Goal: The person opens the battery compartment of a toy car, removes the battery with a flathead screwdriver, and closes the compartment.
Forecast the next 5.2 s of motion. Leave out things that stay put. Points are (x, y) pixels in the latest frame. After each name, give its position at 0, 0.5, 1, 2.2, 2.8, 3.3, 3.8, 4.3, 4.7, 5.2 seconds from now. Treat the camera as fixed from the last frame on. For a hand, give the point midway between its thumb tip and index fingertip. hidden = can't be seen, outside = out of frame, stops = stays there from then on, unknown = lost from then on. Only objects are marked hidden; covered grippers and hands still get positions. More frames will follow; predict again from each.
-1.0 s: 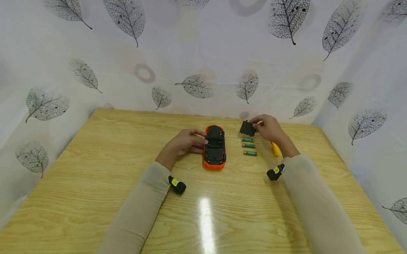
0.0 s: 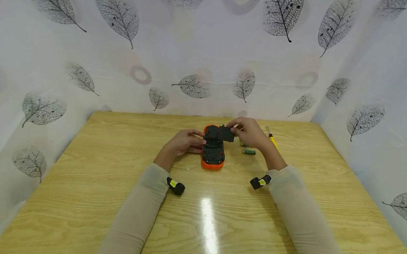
black battery cover: (226, 134) (216, 139) (214, 141) stops
right hand: (229, 129) (218, 132) (214, 135) stops

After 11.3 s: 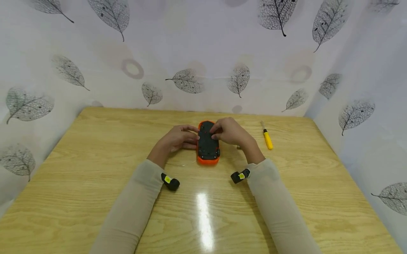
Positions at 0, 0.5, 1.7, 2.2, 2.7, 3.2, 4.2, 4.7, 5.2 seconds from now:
right hand: (210, 136) (209, 135) (205, 152) (205, 155) (209, 154) (215, 152) stops

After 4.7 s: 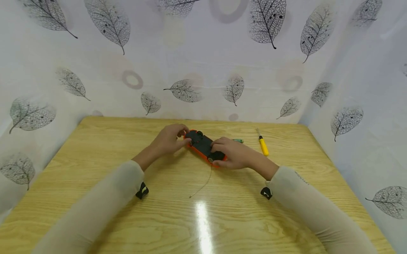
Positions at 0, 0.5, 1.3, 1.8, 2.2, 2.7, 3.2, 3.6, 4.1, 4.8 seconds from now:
left hand: (190, 138) (191, 143) (192, 153) (190, 154) (189, 155) (187, 152) (187, 152) (187, 152) (187, 151) (186, 148)
right hand: (212, 158) (212, 159) (216, 155) (217, 154) (220, 153) stops

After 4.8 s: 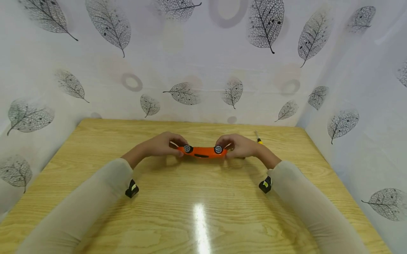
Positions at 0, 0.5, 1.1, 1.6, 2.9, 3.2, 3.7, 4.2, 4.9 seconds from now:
orange toy car: (202, 152) (203, 149) (202, 148) (202, 148) (200, 144) stops
left hand: (185, 151) (185, 148) (183, 146) (183, 146) (181, 139) stops
right hand: (220, 153) (220, 149) (219, 148) (222, 147) (222, 137) (220, 136) stops

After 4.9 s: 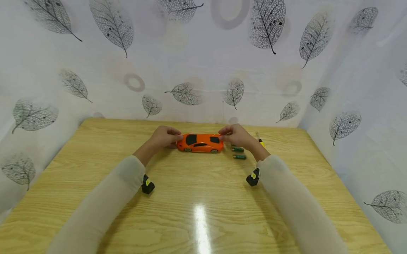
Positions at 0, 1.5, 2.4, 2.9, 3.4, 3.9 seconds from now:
orange toy car: (200, 143) (200, 144) (197, 149) (197, 149) (198, 150) (199, 153)
left hand: (182, 136) (187, 148) (185, 141) (191, 145) (192, 146) (194, 150)
right hand: (219, 136) (211, 150) (203, 165) (202, 163) (200, 166) (194, 172)

